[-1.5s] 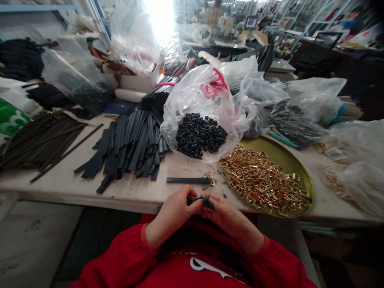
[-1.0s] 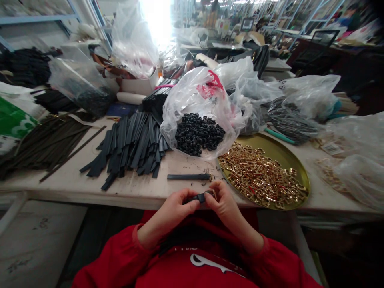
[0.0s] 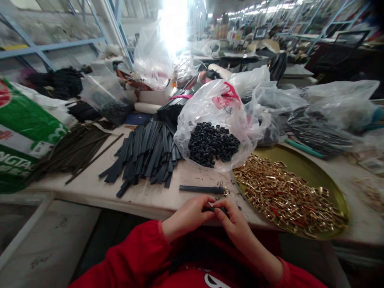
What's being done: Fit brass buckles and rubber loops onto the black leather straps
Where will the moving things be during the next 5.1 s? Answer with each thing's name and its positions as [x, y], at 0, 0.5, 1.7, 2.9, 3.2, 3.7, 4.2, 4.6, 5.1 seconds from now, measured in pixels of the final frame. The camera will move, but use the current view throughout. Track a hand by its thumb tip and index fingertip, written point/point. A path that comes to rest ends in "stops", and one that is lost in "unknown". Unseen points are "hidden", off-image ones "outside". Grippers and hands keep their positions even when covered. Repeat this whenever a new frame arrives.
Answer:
black leather strap: [210, 208] [195, 181] [197, 188] stops
black leather strap: hidden [163, 146] [187, 196] [210, 181] [211, 196] [223, 200] [215, 193] [220, 200] [214, 187]
black rubber loop: hidden hidden hidden [223, 176] [217, 193] [220, 202] [213, 195] [217, 203] hidden
left hand: [217, 214]/[219, 204] [169, 150]/[163, 145] [186, 190]/[184, 188] [209, 187]/[209, 194] [212, 200]/[214, 207] [216, 207]/[217, 196] [213, 199]/[213, 205] [217, 206]/[216, 213] [220, 196]/[218, 197]
right hand: [216, 208]/[214, 209] [208, 185]/[206, 177] [190, 215]/[186, 208] [226, 172]/[222, 174] [222, 188]/[219, 191] [218, 200]/[220, 209] [239, 173]/[238, 176] [243, 175]/[241, 178] [220, 200]/[225, 201]

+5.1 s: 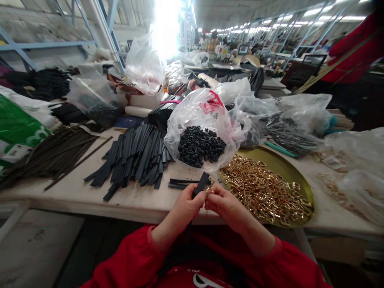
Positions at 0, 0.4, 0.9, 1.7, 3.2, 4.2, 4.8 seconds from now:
black leather strap: [201, 185] [202, 187] [204, 194] [205, 204] [206, 205] [187, 176] [195, 198]
brass buckle: [209, 190] [212, 189] [206, 201] [200, 205] [201, 205] hidden [200, 198]
black rubber loop: hidden hidden hidden hidden hidden [203, 159] [205, 193]
left hand: [206, 193]/[205, 194] [200, 194]/[200, 202] [206, 202]/[206, 207] [204, 210]/[201, 212] [207, 209]/[202, 214] [192, 180]/[191, 185] [201, 200]/[204, 193]
right hand: [206, 196]/[211, 197] [213, 189]/[212, 185] [208, 196]/[208, 201] [202, 210]/[205, 209] [208, 206]/[209, 206] [203, 163]/[204, 166] [205, 192]/[205, 192]

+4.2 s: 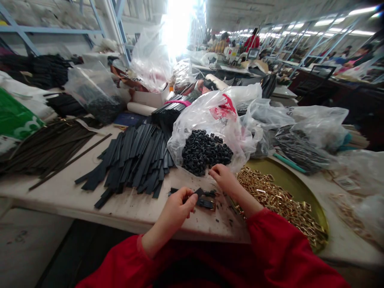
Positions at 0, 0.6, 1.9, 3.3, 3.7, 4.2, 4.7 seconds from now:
black leather strap: [196, 195] [205, 221] [211, 233] [190, 194] [191, 198] stops
black leather strap: hidden hidden hidden hidden [183, 201] [211, 224] [198, 192]
brass buckle: hidden [207, 219] [224, 229] hidden hidden hidden hidden
black rubber loop: [209, 169] [213, 214] [213, 232] hidden hidden hidden hidden
left hand: [198, 195]/[196, 199] [208, 222]/[212, 213] [216, 241]/[217, 235] [155, 169]/[152, 169] [181, 227]/[179, 233] [213, 264]/[212, 269] [193, 205]/[195, 212]
right hand: [210, 173]/[211, 177] [215, 214]/[213, 211] [217, 230]/[216, 232] [205, 199]/[207, 189] [205, 202]/[196, 206] [208, 217]/[209, 215] [215, 176]/[213, 176]

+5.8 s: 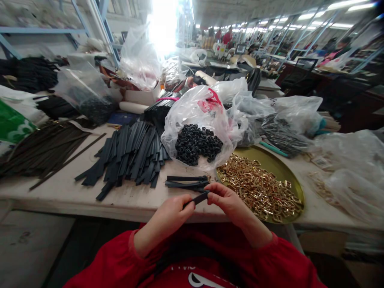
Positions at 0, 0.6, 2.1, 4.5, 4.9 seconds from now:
black leather strap: [199, 198] [203, 207] [202, 192] [209, 193] [203, 206]
brass buckle: hidden hidden hidden [205, 195] [199, 209]
black rubber loop: [205, 194] [204, 207] hidden hidden hidden
left hand: [194, 203]/[194, 213] [199, 209]/[196, 221] [200, 198]/[202, 202] unknown
right hand: [208, 195]/[206, 190] [208, 205]/[208, 202] [225, 176]/[222, 179] [216, 197]/[209, 198] [207, 201]/[206, 210]

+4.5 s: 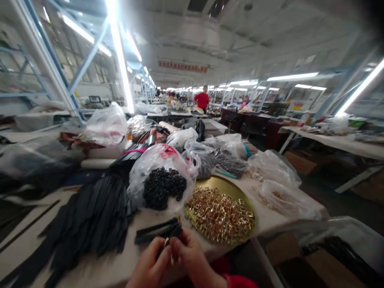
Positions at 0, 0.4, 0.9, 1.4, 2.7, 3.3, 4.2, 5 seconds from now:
black leather strap: [170, 238] [167, 255] [171, 248] [167, 232] [162, 246] [159, 251] [174, 263] [172, 278]
brass buckle: [167, 242] [164, 260] [167, 250] hidden [160, 249] [164, 246] [179, 251] [178, 263]
right hand: [173, 240]/[173, 243] [171, 247]/[174, 257] [173, 247]/[174, 253] [165, 233]/[170, 239] [163, 244]/[165, 245] [165, 245]/[172, 249] [174, 258]/[175, 257] [175, 271]/[175, 274]

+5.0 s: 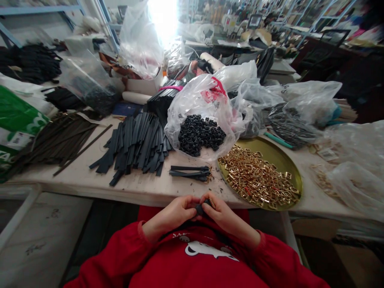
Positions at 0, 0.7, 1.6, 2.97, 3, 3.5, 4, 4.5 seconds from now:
black leather strap: [200, 209] [200, 209] [202, 199] [185, 166] stops
black leather strap: hidden hidden hidden hidden hidden [173, 173] [176, 185] [191, 168]
brass buckle: [208, 202] hidden hidden hidden hidden [206, 167] stops
black rubber loop: hidden hidden hidden hidden hidden hidden [200, 151] [199, 166]
left hand: [199, 214]/[208, 207] [198, 215]/[198, 224] [201, 203]/[202, 210] [160, 160]/[160, 160] [160, 160]/[160, 160] [195, 190]/[194, 180] [183, 170]/[186, 170] [192, 169]/[195, 173]
right hand: [203, 204]/[202, 206] [203, 207]/[199, 205] [207, 201]/[202, 195] [202, 166]/[201, 165] [202, 166]/[201, 164] [189, 180]/[186, 183] [200, 153]/[200, 152] [200, 165]/[206, 167]

